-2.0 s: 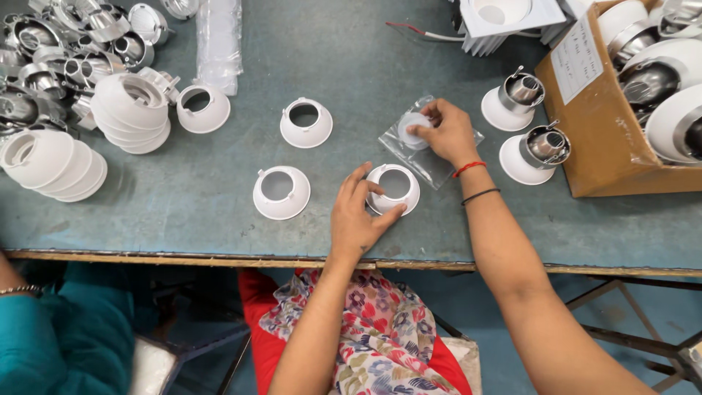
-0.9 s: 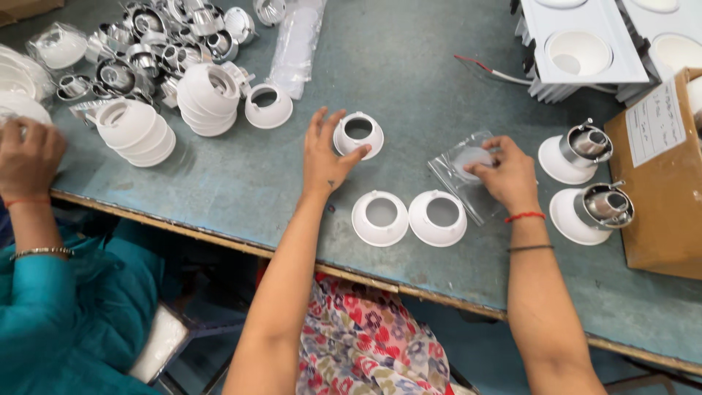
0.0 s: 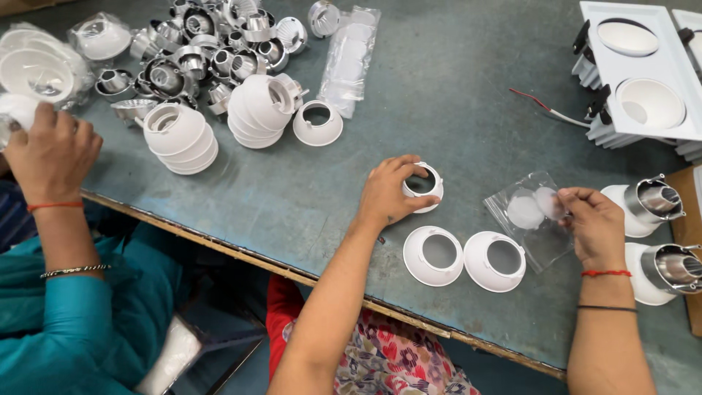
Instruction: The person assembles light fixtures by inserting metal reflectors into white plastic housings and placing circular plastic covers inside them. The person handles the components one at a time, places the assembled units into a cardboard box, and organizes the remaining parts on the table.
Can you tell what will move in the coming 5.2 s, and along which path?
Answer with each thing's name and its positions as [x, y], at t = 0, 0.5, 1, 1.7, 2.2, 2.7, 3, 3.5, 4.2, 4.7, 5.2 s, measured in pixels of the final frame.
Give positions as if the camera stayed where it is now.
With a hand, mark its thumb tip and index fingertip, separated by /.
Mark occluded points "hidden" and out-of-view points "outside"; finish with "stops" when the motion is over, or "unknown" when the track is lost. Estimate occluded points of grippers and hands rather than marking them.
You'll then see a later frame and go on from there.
white plastic housing: [422, 187] [428, 191] [435, 196] [448, 201] [448, 202] [448, 202] [448, 201] [448, 202] [444, 205] [418, 219] [416, 215]
frosted plastic disc: [550, 202] [530, 196] [465, 181] [451, 197] [450, 199] [449, 198] [450, 197] [450, 199] [441, 197] [413, 209] [411, 208]
left hand: [434, 200]/[421, 176] [437, 214]/[424, 159] [437, 222]/[430, 172] [460, 235]/[439, 178] [459, 234]/[440, 178] [458, 232]/[441, 178] [458, 231]/[441, 176] [458, 233]/[439, 176] [449, 221]/[442, 181] [428, 226]/[419, 193] [426, 227]/[420, 200]
right hand: [563, 195]/[562, 194] [547, 193]/[546, 182] [480, 192]/[482, 187] [466, 204]/[467, 200] [463, 209]/[466, 206] [462, 211]/[464, 207] [462, 210]/[461, 204] [478, 220]/[457, 210] [469, 226]/[455, 202] [456, 221]/[455, 199] [464, 209]/[465, 198]

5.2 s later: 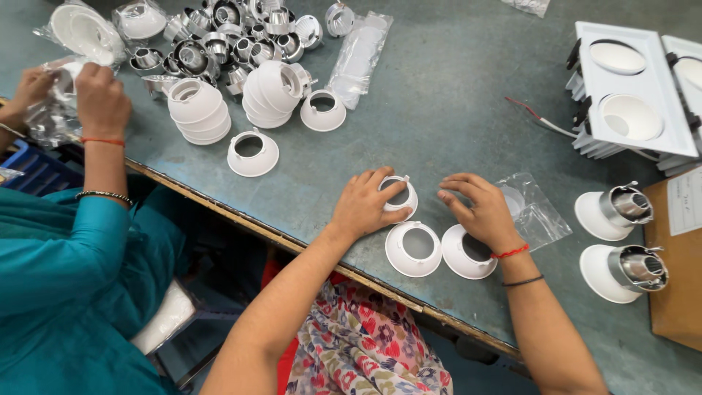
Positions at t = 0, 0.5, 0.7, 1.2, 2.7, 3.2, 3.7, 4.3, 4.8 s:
white plastic housing: [397, 195] [398, 199] [400, 202] [394, 206] [378, 203] hidden hidden hidden [394, 203]
frosted plastic disc: [396, 192] [397, 193] [397, 196] [392, 200] [381, 196] hidden hidden hidden hidden
left hand: [408, 211]/[405, 185] [410, 207]/[403, 189] [411, 206]/[400, 192] [402, 203]/[390, 196] [377, 187]/[371, 179] [69, 36]/[88, 23] [72, 45]/[99, 28] [348, 195]/[338, 176] [407, 218]/[398, 200]
right hand: [444, 197]/[446, 187] [499, 187]/[501, 189] [497, 189]/[499, 192] [518, 197]/[518, 201] [299, 50]/[315, 40] [225, 78]/[228, 35] [244, 65]/[239, 35] [253, 72]/[242, 32] [265, 70]/[248, 34]

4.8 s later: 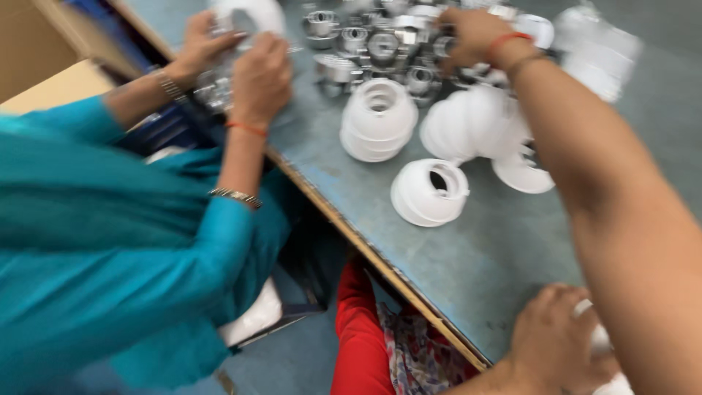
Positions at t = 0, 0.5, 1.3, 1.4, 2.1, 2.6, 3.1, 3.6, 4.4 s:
white plastic housing: [598, 335] [631, 334] outside stops
frosted plastic disc: hidden [638, 334] outside stops
shiny metal reflector: [446, 47] [614, 93] outside outside outside outside outside outside outside
shiny metal reflector: hidden [619, 144] outside stops
left hand: [600, 353]/[590, 319] [631, 334]/[600, 304] [595, 318]/[584, 300] [589, 315]/[579, 298] [562, 345]/[550, 329] outside outside outside outside/[565, 360]
right hand: [444, 77]/[437, 24] [580, 89]/[606, 48] outside outside outside outside outside outside outside

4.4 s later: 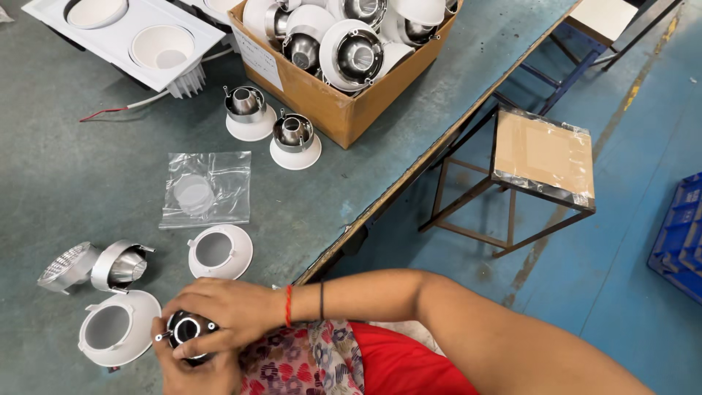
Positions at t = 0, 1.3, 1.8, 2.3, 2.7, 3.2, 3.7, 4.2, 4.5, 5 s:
white plastic housing: [219, 253] [219, 253] [219, 253] [219, 253] [219, 253] [226, 264] [226, 292] [228, 287] [231, 284] [234, 280]
white plastic housing: [189, 340] [216, 337] [308, 189] [304, 184] stops
white plastic housing: [118, 327] [118, 327] [118, 327] [157, 321] [106, 356] stops
frosted plastic disc: [107, 327] [107, 327] [107, 327] [147, 322] [91, 358] stops
shiny metal reflector: [190, 334] [209, 332] [311, 174] [304, 169] stops
shiny metal reflector: [120, 267] [120, 267] [120, 267] [120, 267] [198, 202] [288, 238] [224, 284] [226, 277] [232, 272] [230, 272]
left hand: [229, 327]/[158, 320] [263, 316]/[175, 316] [256, 283]/[209, 277] [187, 310]/[151, 326] [207, 300]/[155, 310] [265, 262]/[197, 243] [268, 300]/[181, 286] [272, 300]/[182, 286] [272, 301]/[183, 284] [275, 281]/[185, 253]
right hand: [188, 358]/[175, 318] [246, 358]/[187, 325] [306, 181]/[309, 157] [157, 252]/[126, 221] [213, 173]/[205, 171] [310, 252]/[281, 210] [242, 304]/[200, 250] [244, 297]/[199, 244] [248, 293]/[207, 238] [303, 169]/[244, 138]

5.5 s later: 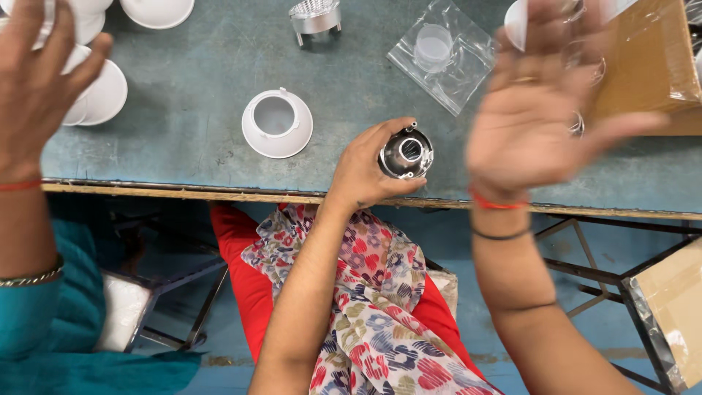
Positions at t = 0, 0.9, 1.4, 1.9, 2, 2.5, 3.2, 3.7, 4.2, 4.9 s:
white plastic housing: [401, 157] [552, 124] [567, 131] stops
white plastic housing: [276, 123] [276, 123] [302, 122] [329, 132] [331, 132] [298, 136] [309, 148] [376, 156] [363, 149] [368, 155]
frosted plastic disc: [274, 115] [274, 115] [297, 114] [329, 126] [328, 126] [285, 138] [305, 145] [376, 151] [371, 146] hidden
shiny metal reflector: [407, 153] [578, 111] stops
shiny metal reflector: [315, 19] [315, 19] [315, 19] [340, 33] [375, 72] [385, 152] [388, 151] [435, 141] [389, 191] [379, 150]
left hand: [417, 181]/[408, 123] [348, 180]/[333, 157] [324, 149]/[292, 122] [354, 158]/[293, 99] [354, 159]/[290, 93] [333, 156]/[257, 114] [334, 172]/[275, 113] [381, 192]/[363, 107] [393, 221]/[367, 154] [363, 182]/[330, 126]
right hand: [617, 106]/[544, 30] [534, 135]/[586, 79] [414, 74]/[427, 35] [350, 49]/[354, 27] [392, 94]/[393, 77] [398, 137]/[394, 126] [375, 180]/[389, 112] [422, 169]/[432, 103] [382, 226]/[404, 147] [384, 178]/[380, 112]

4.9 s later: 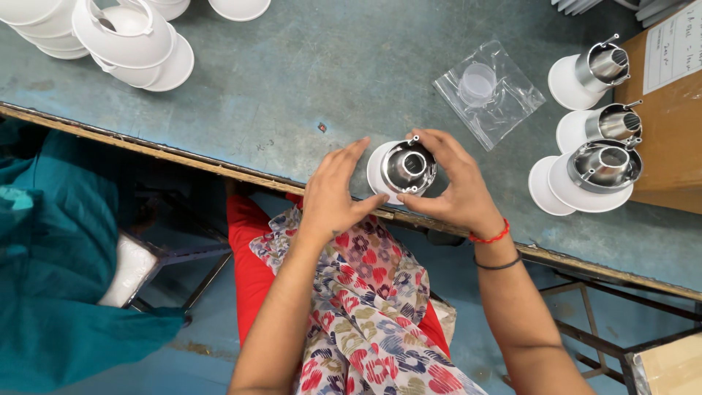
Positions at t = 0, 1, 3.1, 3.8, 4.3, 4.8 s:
left hand: [384, 196]/[364, 137] [419, 193]/[415, 134] [333, 134]/[329, 111] [422, 271]/[417, 245] unknown
right hand: [405, 196]/[415, 133] [535, 106]/[483, 50] [573, 102]/[605, 61] [393, 172]/[401, 157] [369, 133]/[381, 137] [368, 144]/[379, 146]

